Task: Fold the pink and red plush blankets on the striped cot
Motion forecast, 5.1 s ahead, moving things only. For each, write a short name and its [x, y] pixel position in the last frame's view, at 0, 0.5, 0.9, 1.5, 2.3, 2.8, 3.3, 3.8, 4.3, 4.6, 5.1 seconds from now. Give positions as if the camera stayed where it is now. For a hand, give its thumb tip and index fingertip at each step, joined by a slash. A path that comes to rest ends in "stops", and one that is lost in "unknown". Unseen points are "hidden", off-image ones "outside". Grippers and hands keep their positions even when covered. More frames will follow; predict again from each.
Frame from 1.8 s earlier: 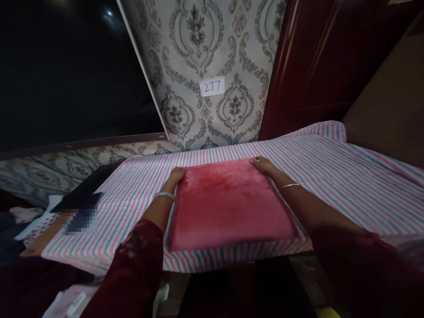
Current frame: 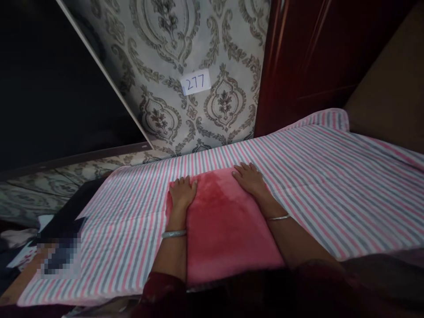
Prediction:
folded pink-red plush blanket: [222, 221] [221, 218] [218, 216] [205, 171] [217, 201] stops
left hand: [194, 180]/[188, 176] [177, 180]/[169, 180] unknown
right hand: [234, 171]/[234, 166] [247, 164]/[252, 163] [242, 164]/[245, 166] [258, 122]/[257, 109] [274, 197]/[260, 185] [216, 187]/[217, 174] [217, 185]/[217, 174] [220, 156]/[222, 152] [220, 164]/[223, 163] stops

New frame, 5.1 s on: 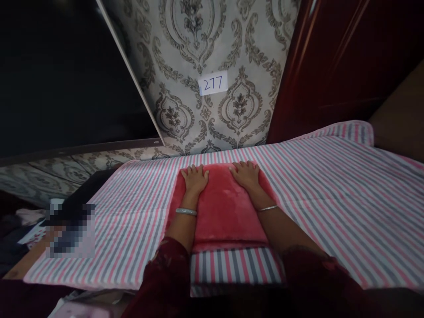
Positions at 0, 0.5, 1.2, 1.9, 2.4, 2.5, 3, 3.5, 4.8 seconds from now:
left hand: [206, 171]/[201, 165] [213, 196]/[208, 182] [214, 198]/[208, 184] [211, 228]/[209, 209] [194, 246]/[195, 222] [183, 244]/[189, 223] [175, 245]/[181, 226] [177, 245]/[179, 227] [185, 165]/[187, 171]
right hand: [230, 167]/[233, 166] [223, 188]/[223, 175] [223, 191]/[224, 179] [238, 224]/[234, 207] [263, 240]/[254, 217] [273, 239]/[264, 216] [285, 235]/[267, 212] [283, 238]/[268, 215] [251, 163]/[253, 161]

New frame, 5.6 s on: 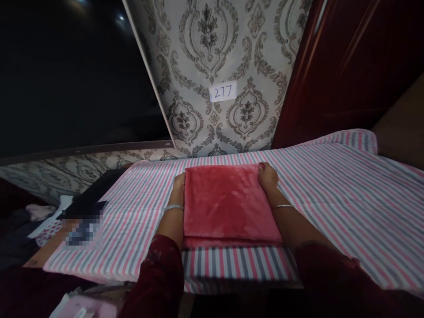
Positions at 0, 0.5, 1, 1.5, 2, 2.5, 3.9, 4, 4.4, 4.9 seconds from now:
left hand: [189, 167]/[190, 171] [196, 182]/[195, 176] unknown
right hand: [260, 168]/[259, 164] [260, 169]/[262, 162] [271, 187]/[270, 178] [282, 213]/[282, 198] [290, 229]/[291, 210] [296, 230]/[293, 213] [236, 180]/[240, 170] [236, 179]/[240, 170] [237, 180]/[240, 170] [225, 179]/[226, 170]

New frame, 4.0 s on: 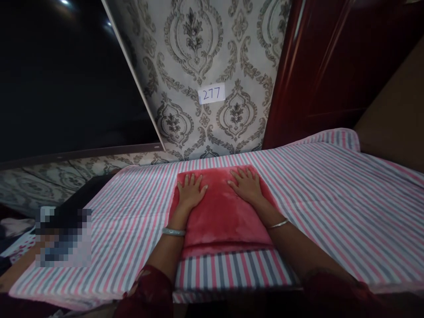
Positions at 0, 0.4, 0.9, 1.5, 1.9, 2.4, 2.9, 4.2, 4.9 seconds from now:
folded pink-red plush blanket: [221, 206] [221, 206] [221, 206] [221, 206] [221, 206] [221, 206] [221, 206] [224, 203] [234, 227]
left hand: [205, 185]/[200, 176] [205, 185]/[200, 175] [212, 212]/[206, 195] [216, 224]/[208, 204] [214, 222]/[207, 203] [203, 192]/[199, 181] [203, 194]/[198, 182] [170, 230]/[177, 211] [177, 167]/[173, 169]
right hand: [228, 181]/[231, 171] [228, 181]/[232, 171] [216, 180]/[218, 171] [199, 190]/[198, 179] [202, 194]/[200, 182] [213, 221]/[210, 204] [213, 222]/[209, 205] [286, 217]/[268, 203] [271, 154]/[266, 157]

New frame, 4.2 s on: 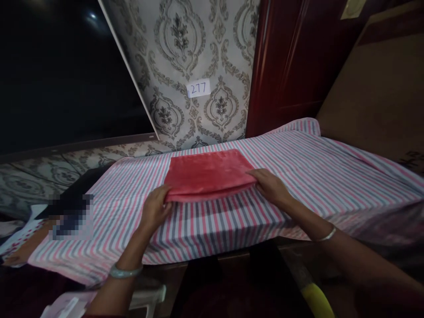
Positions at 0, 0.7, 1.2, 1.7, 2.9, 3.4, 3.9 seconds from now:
folded pink-red plush blanket: [210, 174] [218, 190] [217, 198] [213, 188] [209, 187] stops
left hand: [168, 200]/[173, 186] [171, 149]/[168, 153] [183, 168]/[179, 169] unknown
right hand: [257, 182]/[244, 173] [246, 137]/[243, 140] [238, 160]/[240, 157] [236, 150]/[241, 147] [215, 164]/[217, 157] [219, 181]/[218, 170] [235, 179]/[233, 170]

